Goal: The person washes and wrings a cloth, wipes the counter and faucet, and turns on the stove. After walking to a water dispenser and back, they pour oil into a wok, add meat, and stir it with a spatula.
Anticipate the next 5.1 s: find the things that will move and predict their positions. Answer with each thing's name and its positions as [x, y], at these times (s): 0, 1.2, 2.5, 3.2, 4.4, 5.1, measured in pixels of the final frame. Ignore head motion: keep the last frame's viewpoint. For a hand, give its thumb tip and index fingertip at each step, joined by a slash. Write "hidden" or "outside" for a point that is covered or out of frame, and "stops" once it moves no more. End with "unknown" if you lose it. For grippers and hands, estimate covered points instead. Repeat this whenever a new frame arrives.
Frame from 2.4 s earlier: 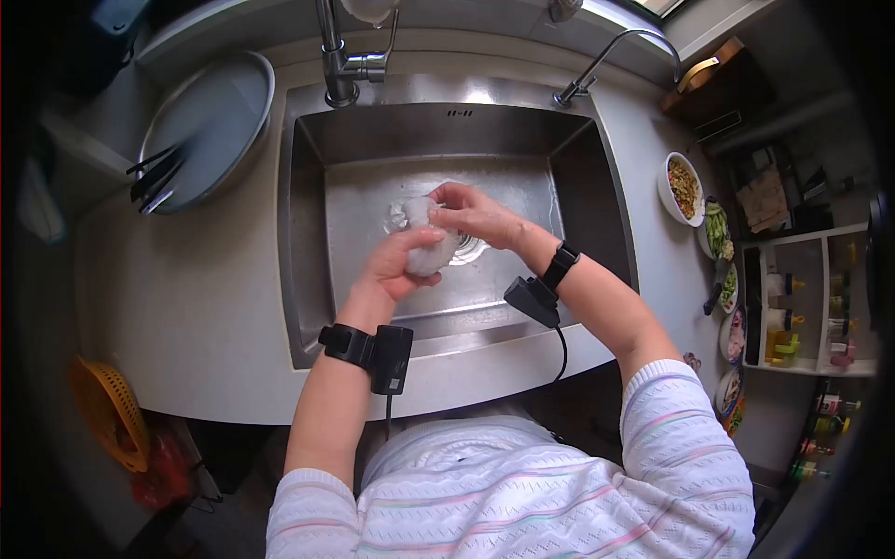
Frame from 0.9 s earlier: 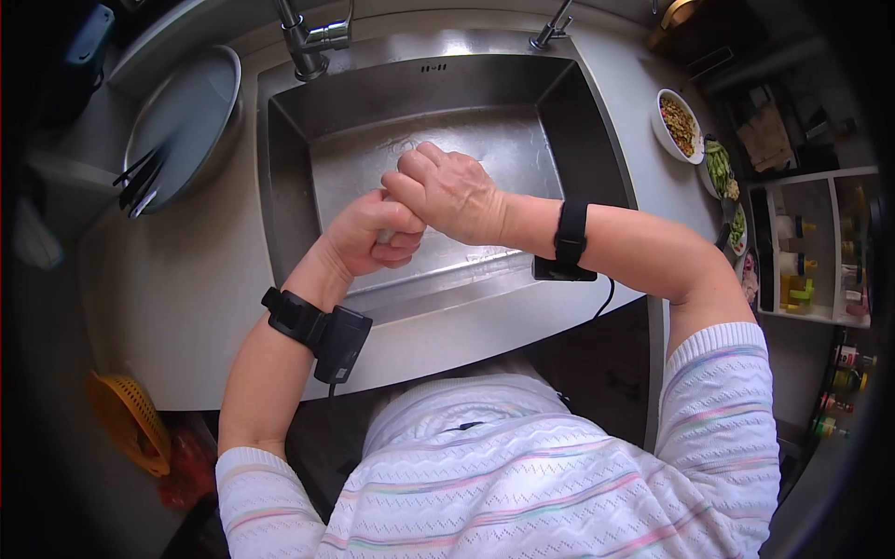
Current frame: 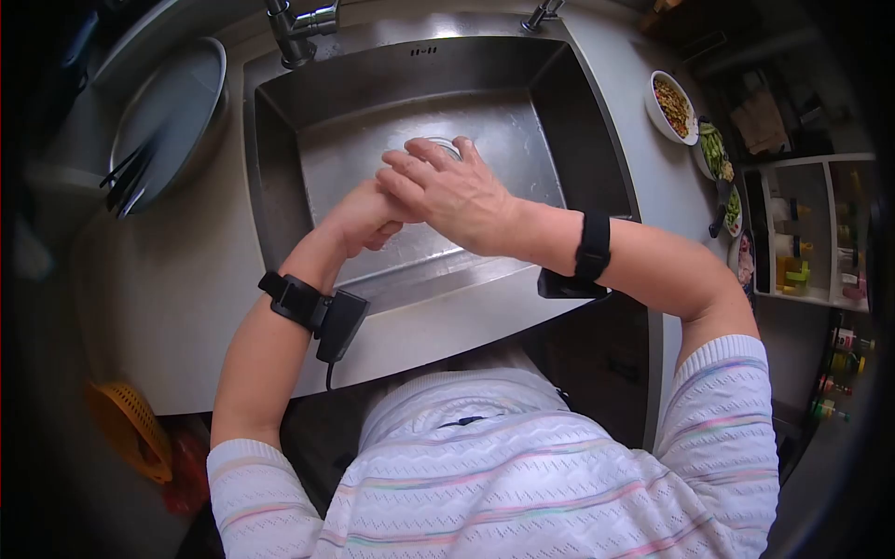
white cloth: hidden [446, 212] [590, 247] [627, 225] [590, 262] [249, 333]
left hand: [421, 214]/[407, 211] [454, 232]/[428, 209] [603, 243]/[594, 190] [606, 230]/[605, 186] [610, 306]/[621, 263] [276, 329]/[228, 297]
right hand: [413, 199]/[392, 172] [446, 210]/[441, 202] [629, 226]/[595, 177] [652, 189]/[644, 169] [654, 318]/[647, 310] [633, 252]/[626, 251]

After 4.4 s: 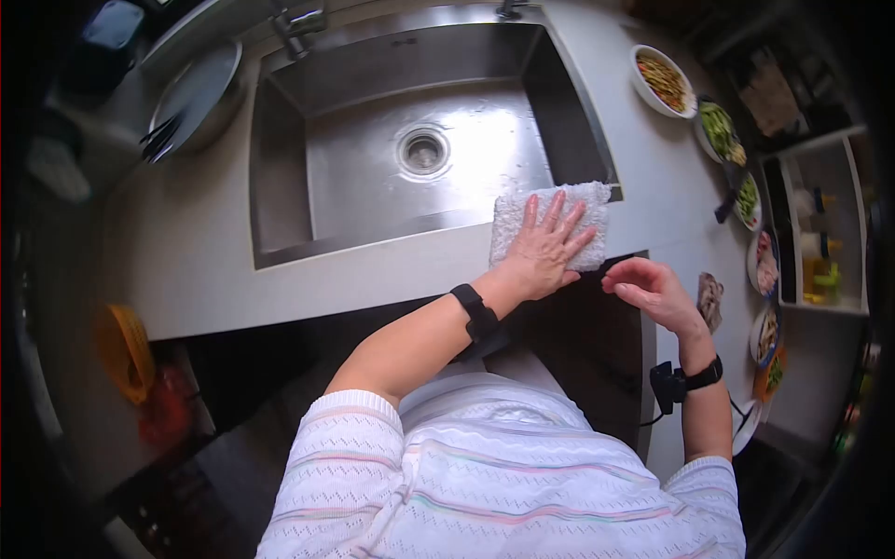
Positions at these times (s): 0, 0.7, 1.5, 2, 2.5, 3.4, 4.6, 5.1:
white cloth: [550, 226] [229, 264] [336, 161] [347, 112] outside [310, 50] [321, 140] [365, 133]
left hand: [575, 278]/[587, 229] [250, 265]/[218, 233] [314, 146]/[315, 141] [352, 102]/[353, 102] [320, 133]/[337, 119] [276, 186]/[288, 172] [287, 158]/[283, 121] [351, 147]/[357, 131]
right hand: [618, 288]/[611, 278] [574, 197]/[568, 196] [480, 167]/[476, 168] [414, 121]/[422, 124] [465, 16]/[480, 10] [325, 63]/[315, 56] [326, 125]/[307, 127] [398, 133]/[388, 113]

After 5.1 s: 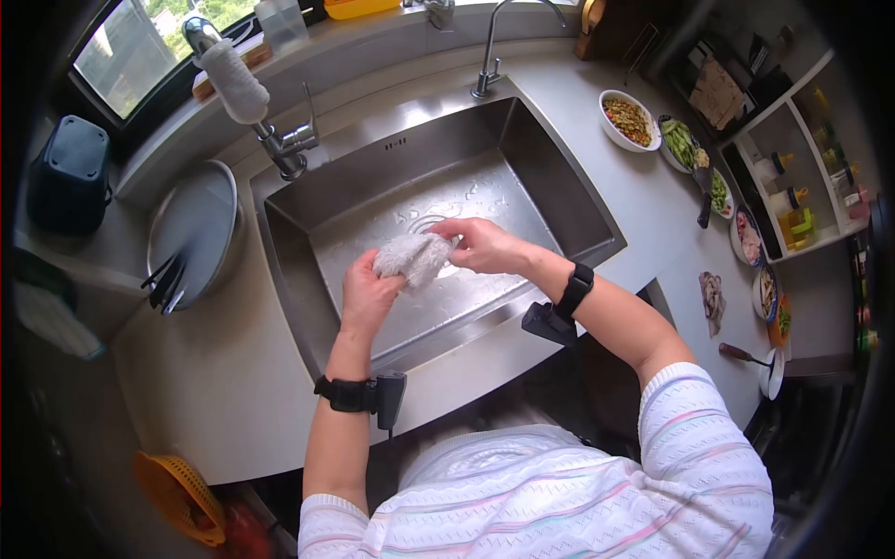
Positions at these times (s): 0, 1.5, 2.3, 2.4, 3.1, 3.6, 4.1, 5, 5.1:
white cloth: [413, 259] hidden [407, 233] [412, 205] [478, 112] [338, 138] [449, 95] [533, 58] [513, 59]
left hand: [404, 276]/[402, 258] [411, 282]/[409, 275] [398, 261]/[399, 252] [393, 245]/[396, 238] [404, 195]/[401, 186] [374, 265]/[379, 255] [358, 269]/[362, 259] [406, 251]/[409, 244] [421, 247]/[424, 240]
right hand: [446, 254]/[427, 234] [415, 272]/[410, 262] [418, 204]/[412, 210] [434, 168]/[422, 179] [485, 79]/[475, 91] [321, 170]/[317, 147] [445, 118]/[441, 97] [544, 49]/[548, 52] [525, 61]/[522, 56]

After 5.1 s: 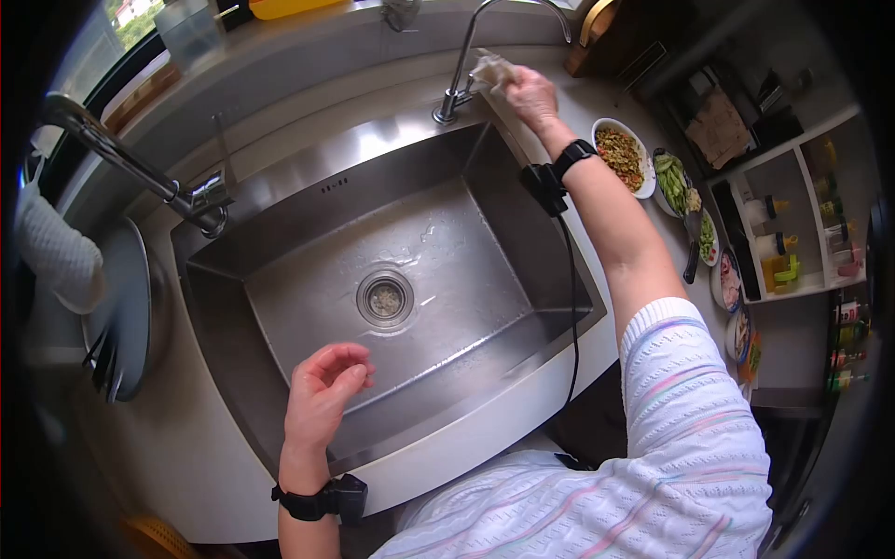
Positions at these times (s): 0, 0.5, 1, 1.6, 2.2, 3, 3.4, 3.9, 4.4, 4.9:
white cloth: [491, 74] [560, 209] [459, 399] [642, 453] [687, 377] [680, 364] stops
left hand: [363, 365]/[366, 352] [462, 378]/[462, 360] [468, 461]/[466, 436] [677, 473]/[674, 460] [723, 390]/[725, 375] [682, 474]/[684, 472] stops
right hand: [507, 79]/[503, 71] [584, 266]/[571, 240] [491, 461]/[484, 447] [679, 471]/[676, 462] [672, 505]/[665, 500] [654, 536]/[646, 537] [653, 532]/[644, 531] stops

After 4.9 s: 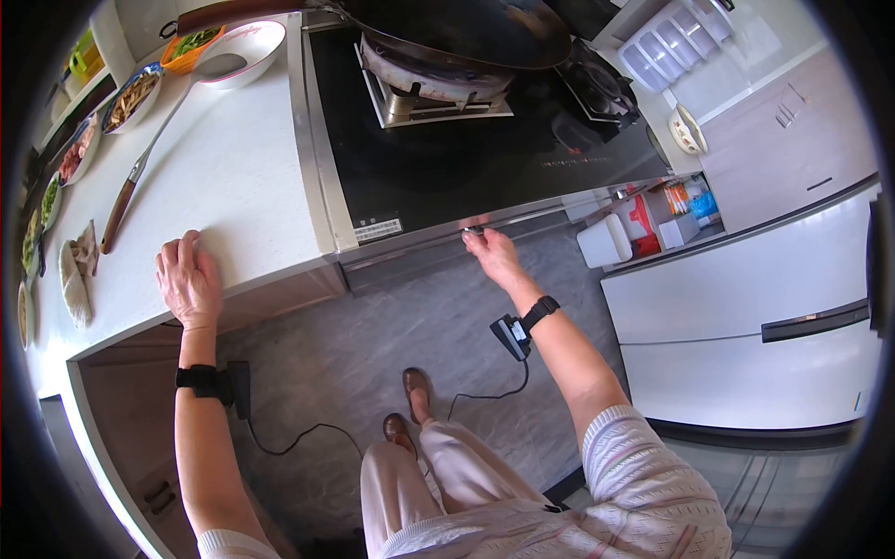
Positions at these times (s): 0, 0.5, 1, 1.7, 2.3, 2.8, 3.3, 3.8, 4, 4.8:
right hand: [464, 234]/[473, 242] [463, 235]/[470, 243] [465, 232]/[467, 244] [468, 232]/[466, 244] [607, 191]/[600, 173] [604, 190]/[595, 166] [461, 416]/[441, 414] outside outside outside

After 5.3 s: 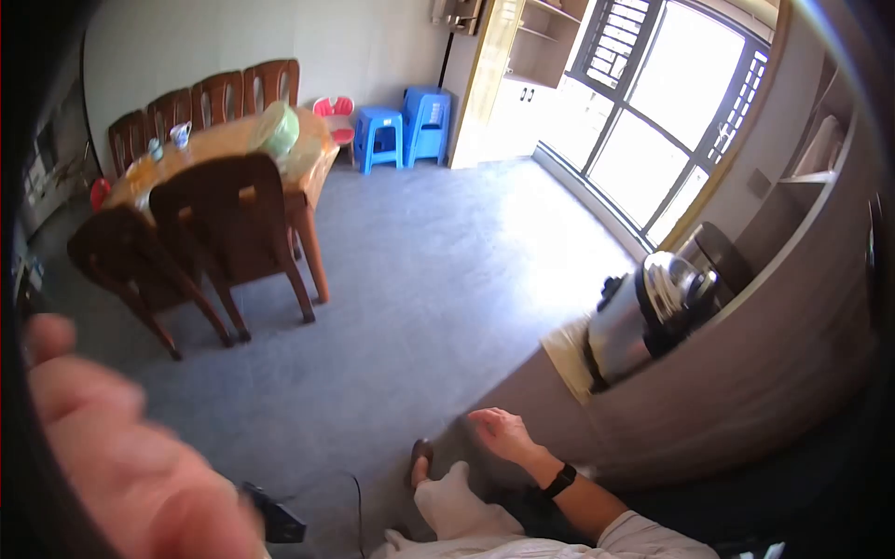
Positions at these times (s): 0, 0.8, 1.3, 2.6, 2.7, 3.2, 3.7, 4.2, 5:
left hand: [218, 423]/[186, 398] [350, 177]/[351, 176] [391, 116]/[391, 115] [398, 80]/[397, 81] [399, 77]/[398, 78] unknown
right hand: [480, 425]/[473, 415] [478, 141]/[479, 132] [498, 89]/[500, 83] [470, 2]/outside [470, 2]/outside unknown

